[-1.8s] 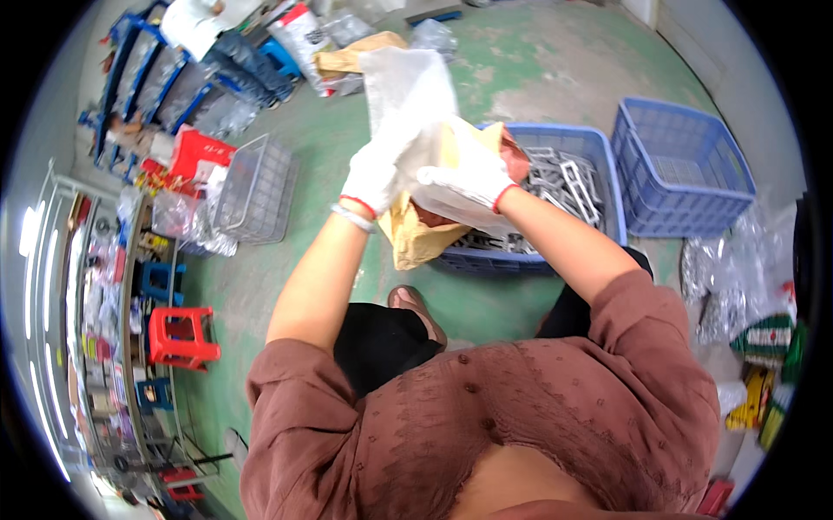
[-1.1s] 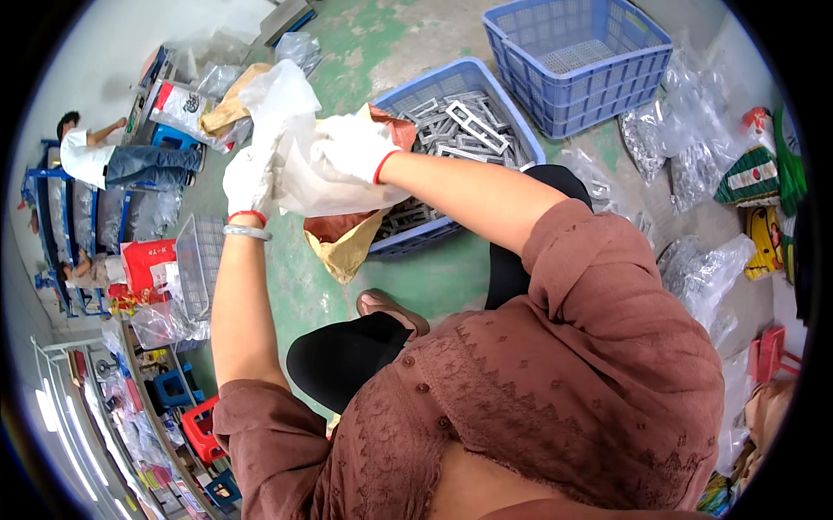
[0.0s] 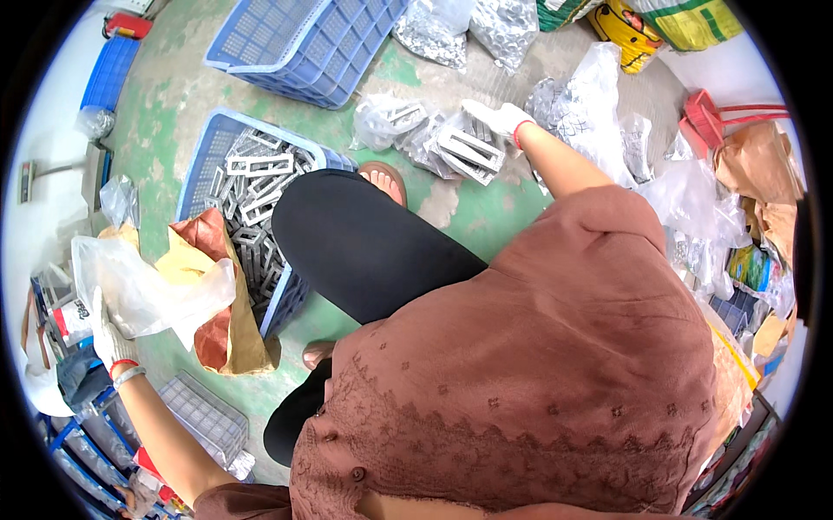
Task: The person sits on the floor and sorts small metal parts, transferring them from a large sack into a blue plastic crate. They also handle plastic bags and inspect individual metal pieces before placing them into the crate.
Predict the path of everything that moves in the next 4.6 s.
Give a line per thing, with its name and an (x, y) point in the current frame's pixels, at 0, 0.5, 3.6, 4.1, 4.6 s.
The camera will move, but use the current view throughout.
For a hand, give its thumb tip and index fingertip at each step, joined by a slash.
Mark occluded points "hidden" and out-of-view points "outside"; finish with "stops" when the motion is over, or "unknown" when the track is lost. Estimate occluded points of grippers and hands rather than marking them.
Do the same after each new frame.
large translucent plastic bag: (146, 289) (141, 300) hidden hidden (483, 32)
right hand: (461, 110)/(499, 116) (469, 132)/(472, 134) (504, 114)/(513, 96) (520, 106)/(527, 86) (518, 70)/(539, 49)

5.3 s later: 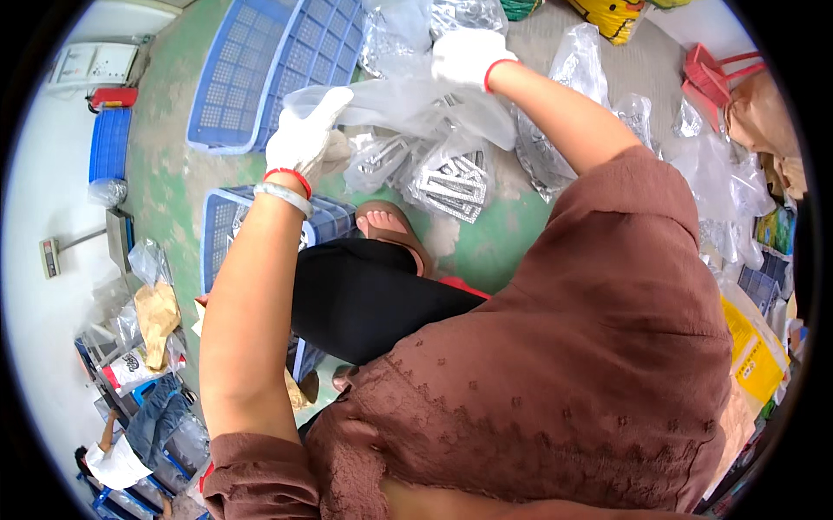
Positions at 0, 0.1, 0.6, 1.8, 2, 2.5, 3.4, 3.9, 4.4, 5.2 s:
large translucent plastic bag: (410, 107) (418, 76) (415, 112) (407, 130) (408, 128) (378, 108) (396, 87) (388, 78) (400, 104) (402, 110)
stack of silver metal frames: (453, 188) (453, 188) (441, 191) (474, 205) (495, 223) (401, 92) (390, 131) (390, 131) hidden hidden
second stack of silver metal frames: hidden hidden hidden hidden (436, 203) (436, 203) (436, 203) (436, 203) (436, 203) (454, 187)
left hand: (344, 96)/(330, 109) (342, 92)/(340, 111) (334, 120)/(349, 133) (374, 144)/(384, 162) (378, 143)/(383, 157) (391, 145)/(390, 166) (377, 141)/(376, 168) (363, 137)/(373, 171) (372, 134)/(376, 171) (354, 140)/(366, 184)
right hand: (444, 67)/(451, 59) (444, 36)/(447, 16) (463, 221)/(439, 157) (507, 214)/(473, 198) (538, 223)/(483, 180) (403, 99)/(409, 101) outside (447, 36)/(426, 34) (479, 168)/(483, 117) (450, 229)/(463, 167)

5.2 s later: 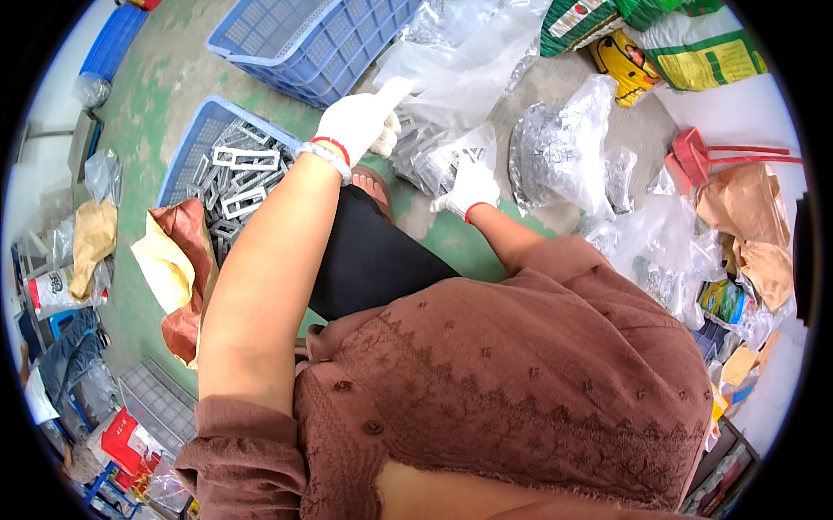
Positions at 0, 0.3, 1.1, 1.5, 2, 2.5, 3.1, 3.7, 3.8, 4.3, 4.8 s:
large translucent plastic bag: (458, 75) (454, 73) (464, 74) (458, 74) (458, 68) (441, 95) (463, 63) (431, 112) (423, 110) (413, 118) (432, 94)
second stack of silver metal frames: (462, 165) (458, 164) (463, 174) (456, 192) (531, 179) (447, 45) (437, 83) (432, 100) (432, 100) (432, 100) hidden
rectangular silver metal frame: hidden hidden hidden hidden hidden hidden (478, 222) (478, 222) (478, 222) (491, 218) (525, 92)
left hand: (405, 82)/(394, 129) (402, 85)/(391, 132) (409, 77)/(397, 122) (403, 82)/(392, 126) (406, 93)/(367, 71) (410, 102)/(401, 104) (398, 62)/(387, 64) (387, 67)/(376, 77) (366, 65)/(343, 80) (386, 119)/(368, 122) (401, 84)/(400, 96)
right hand: (438, 208)/(466, 157) (436, 208)/(459, 165) (451, 195)/(475, 164) (452, 196)/(479, 168) (535, 179)/(547, 136) (454, 59)/(437, 29) (460, 73)/(451, 59) (493, 259)/(494, 232) (477, 269)/(480, 241) (475, 251)/(475, 243) (504, 143)/(495, 103)

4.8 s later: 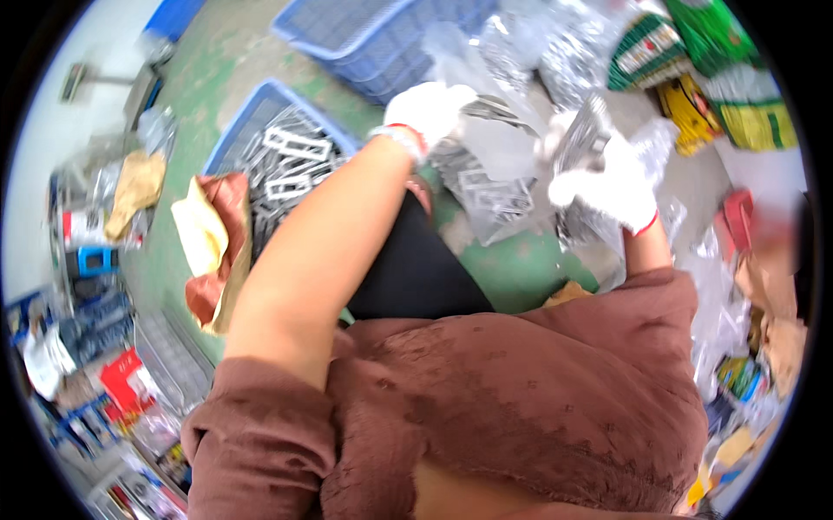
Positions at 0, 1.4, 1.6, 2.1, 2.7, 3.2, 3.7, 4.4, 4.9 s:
large translucent plastic bag: (492, 114) (416, 109) stops
yellow and brown woven sack: (212, 247) (205, 248) (201, 256) (150, 295) stops
rectangular silver metal frame: (581, 136) (241, 182) (245, 181) (251, 171) (188, 219) (203, 244) (208, 230) (198, 241) (196, 246)
rectangular silver metal frame: hidden hidden hidden hidden (175, 250) (194, 263) (178, 277) (160, 293) (161, 293)
left hand: (462, 99)/(459, 110) (173, 300)/(178, 295) (168, 285)/(164, 293) (191, 276)/(182, 273) (193, 258)/(188, 230) (213, 279)/(201, 243) (185, 288)/(184, 252) (164, 290)/(162, 273) (167, 289)/(164, 275)
right hand: (552, 183)/(551, 138) (321, 199)/(316, 168) (322, 196)/(319, 170) (295, 182)/(318, 163) (182, 231)/(181, 234) (189, 243)/(188, 216) (186, 234)/(185, 225) (183, 240)/(171, 231) (186, 247)/(172, 236)

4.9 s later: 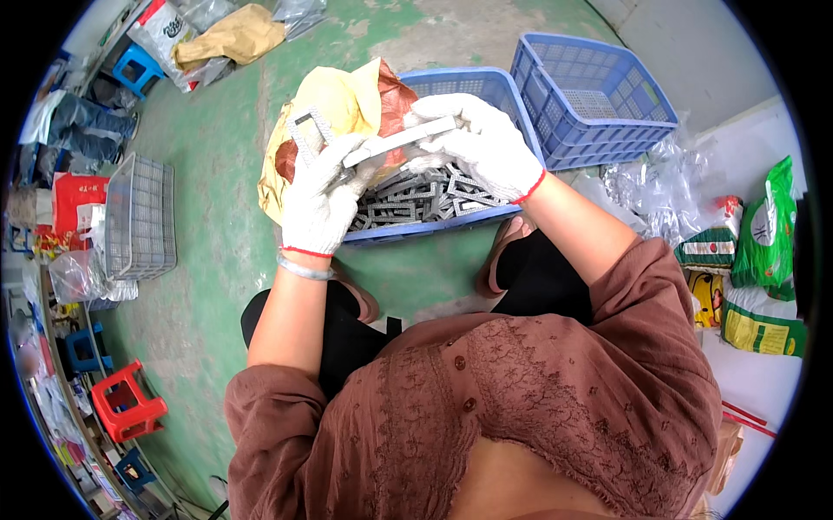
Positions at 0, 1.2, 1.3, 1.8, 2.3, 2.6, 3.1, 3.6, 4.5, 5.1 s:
rectangular silver metal frame: (401, 140) (396, 143) (396, 148) (422, 150) (440, 167) (439, 176) (439, 181) (437, 185) (426, 187) (449, 150)
rectangular silver metal frame: (316, 143) (327, 153) (323, 153) (349, 161) (402, 182) (409, 187) (410, 194) (409, 199) (414, 213) (376, 171)
left hand: (337, 148)/(341, 130) (342, 153)/(344, 139) (345, 153)/(343, 132) (379, 170)/(374, 141) (431, 208)/(433, 172) (437, 212)/(440, 176) (427, 209)/(442, 180) (419, 198)/(440, 182) (408, 191)/(433, 187) (409, 182)/(396, 147)
right hand: (439, 137)/(421, 110) (440, 144)/(417, 118) (441, 149)/(418, 123) (454, 127)/(425, 100) (446, 132)/(418, 110) (443, 140)/(417, 113) (443, 142)/(418, 122) (444, 151)/(420, 123) (440, 179)/(405, 128) (479, 119)/(436, 78)

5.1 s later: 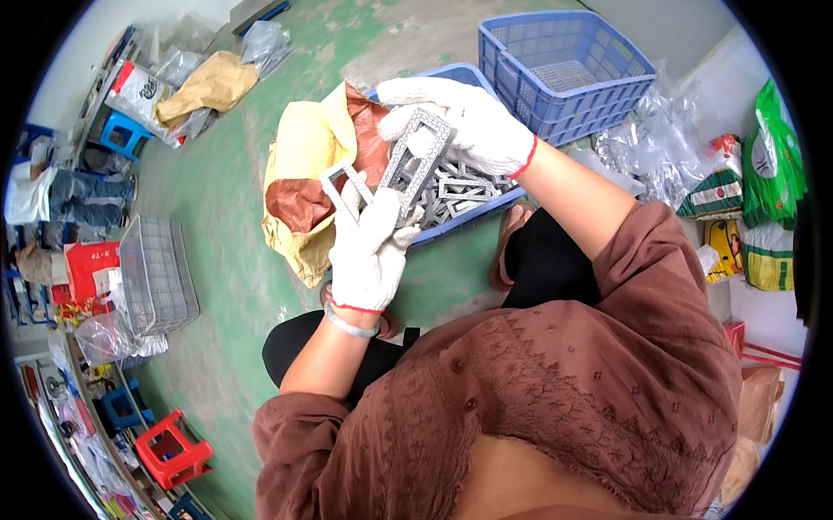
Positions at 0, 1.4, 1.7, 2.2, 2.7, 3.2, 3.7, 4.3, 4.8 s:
rectangular silver metal frame: (414, 162) (391, 158) (392, 159) (391, 161) (390, 162) (391, 160) (395, 163) (397, 167) (400, 167)
rectangular silver metal frame: (351, 198) (360, 211) (363, 210) (366, 211) (369, 212) (374, 215) (388, 218) (394, 225) (396, 226)
left hand: (383, 202)/(368, 170) (414, 216)/(386, 174) (416, 217)/(389, 175) (419, 219)/(396, 177) (420, 219)/(405, 181) (414, 220)/(406, 187) (400, 217)/(416, 199) stops
right hand: (429, 127)/(385, 96) (405, 175)/(358, 136) (414, 185)/(356, 136) (416, 191)/(353, 135) (416, 197)/(354, 137) (401, 183)/(367, 159) (394, 187)/(365, 146) (389, 173)/(368, 130) (386, 170)/(370, 128)

